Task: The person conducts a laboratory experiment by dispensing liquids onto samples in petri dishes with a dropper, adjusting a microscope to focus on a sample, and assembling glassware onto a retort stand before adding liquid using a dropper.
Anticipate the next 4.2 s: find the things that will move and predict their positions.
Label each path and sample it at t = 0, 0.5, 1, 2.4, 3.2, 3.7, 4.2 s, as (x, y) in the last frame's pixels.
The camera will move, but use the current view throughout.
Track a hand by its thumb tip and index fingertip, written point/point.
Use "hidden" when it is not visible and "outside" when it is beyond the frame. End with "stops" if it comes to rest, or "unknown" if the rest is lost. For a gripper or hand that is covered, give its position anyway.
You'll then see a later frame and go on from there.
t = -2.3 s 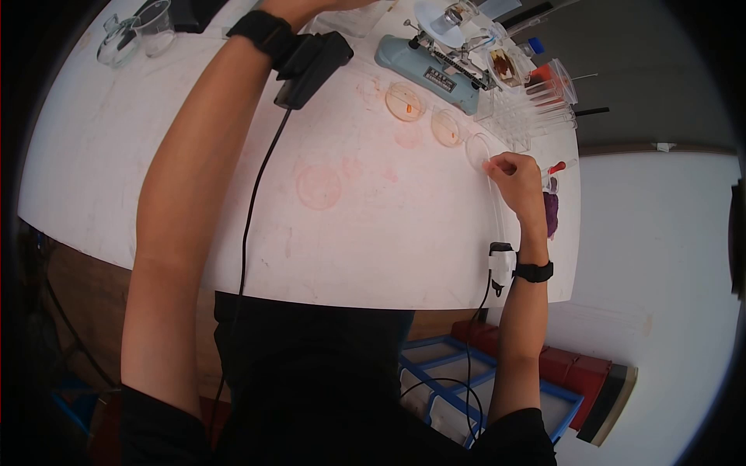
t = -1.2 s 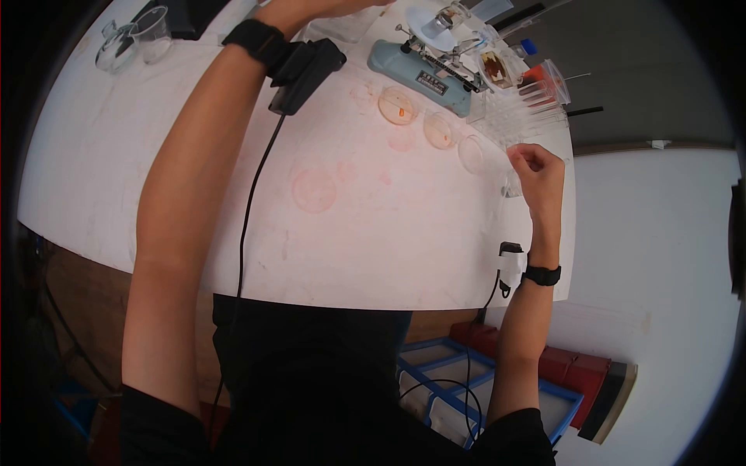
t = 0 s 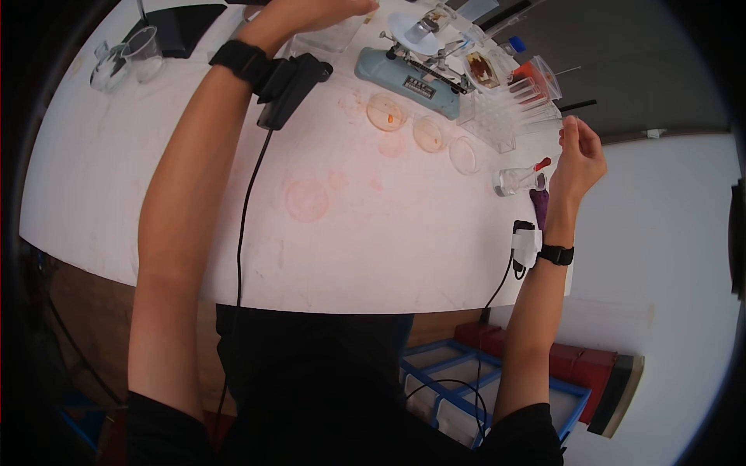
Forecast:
clear plastic pipette: (552, 126) (542, 111) (532, 107) (552, 108) (560, 162) (554, 170) (552, 162)
left hand: (366, 3)/outside (366, 3)/outside (367, 3)/outside (372, 3)/outside outside (421, 20)/outside (388, 130)/(383, 71)
right hand: (570, 118)/(570, 120) (557, 101)/(560, 103) (542, 99)/(545, 101) (561, 105)/(565, 100) (577, 158)/(573, 159) (566, 169)/(562, 168) (567, 154)/(566, 156)

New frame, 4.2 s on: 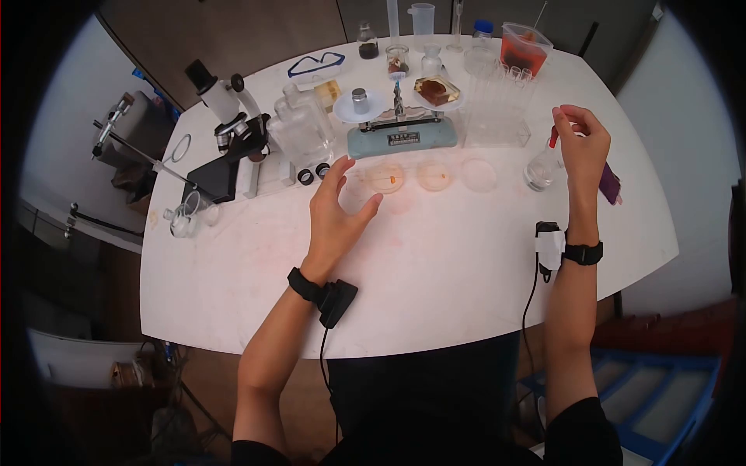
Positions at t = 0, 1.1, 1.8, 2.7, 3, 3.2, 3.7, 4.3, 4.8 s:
glass dropper with red bulb: (548, 149) (550, 147) (549, 147) (563, 134) (566, 132) (567, 133) (567, 134) (568, 132) (558, 141)
left hand: (376, 197)/(348, 156) (340, 183)/(333, 185) (324, 178)/(317, 204) stops
right hand: (557, 111)/(562, 111) (557, 119)/(563, 117) (548, 118)/(556, 121) (573, 112)/(585, 105) (578, 110)/(593, 103) (579, 112)/(594, 104) (580, 112)/(595, 105) (582, 113)/(600, 102) (569, 115)/(584, 103)

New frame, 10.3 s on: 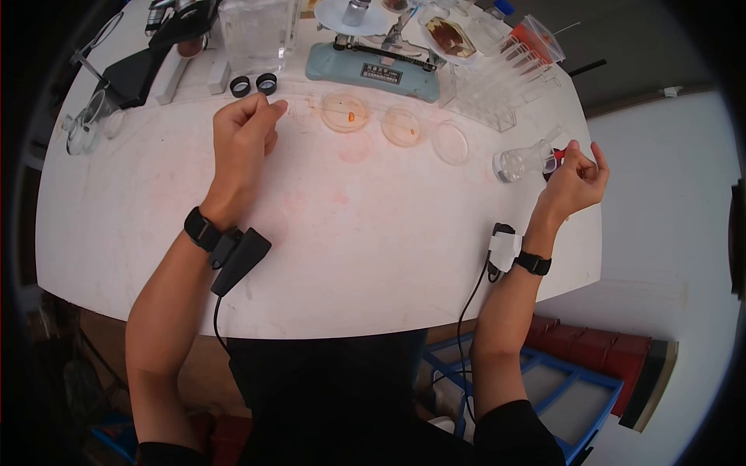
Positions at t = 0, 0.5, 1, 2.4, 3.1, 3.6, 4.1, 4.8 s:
right hand: (573, 142)/(591, 145) (576, 144)/(590, 147) (575, 142)/(591, 145) (574, 141)/(584, 144) (577, 141)/(586, 144) (584, 146)/(590, 151) stops

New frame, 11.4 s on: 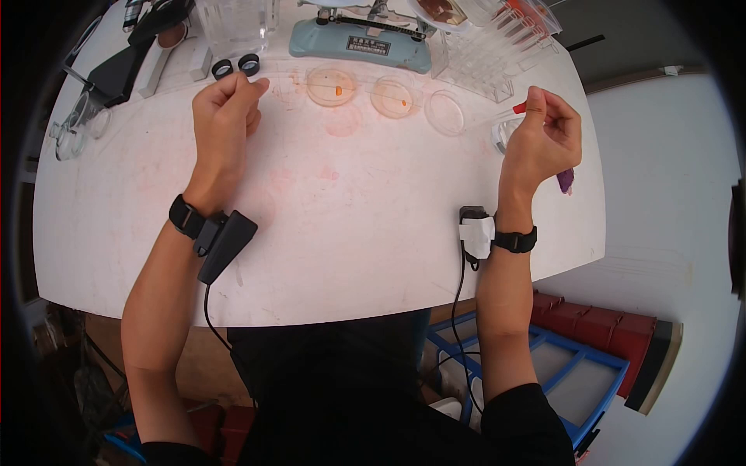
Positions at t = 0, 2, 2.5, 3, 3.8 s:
right hand: (531, 89)/(539, 94) (527, 87)/(536, 92) (529, 88)/(538, 93) (526, 86)/(535, 91) (515, 82)/(524, 85)

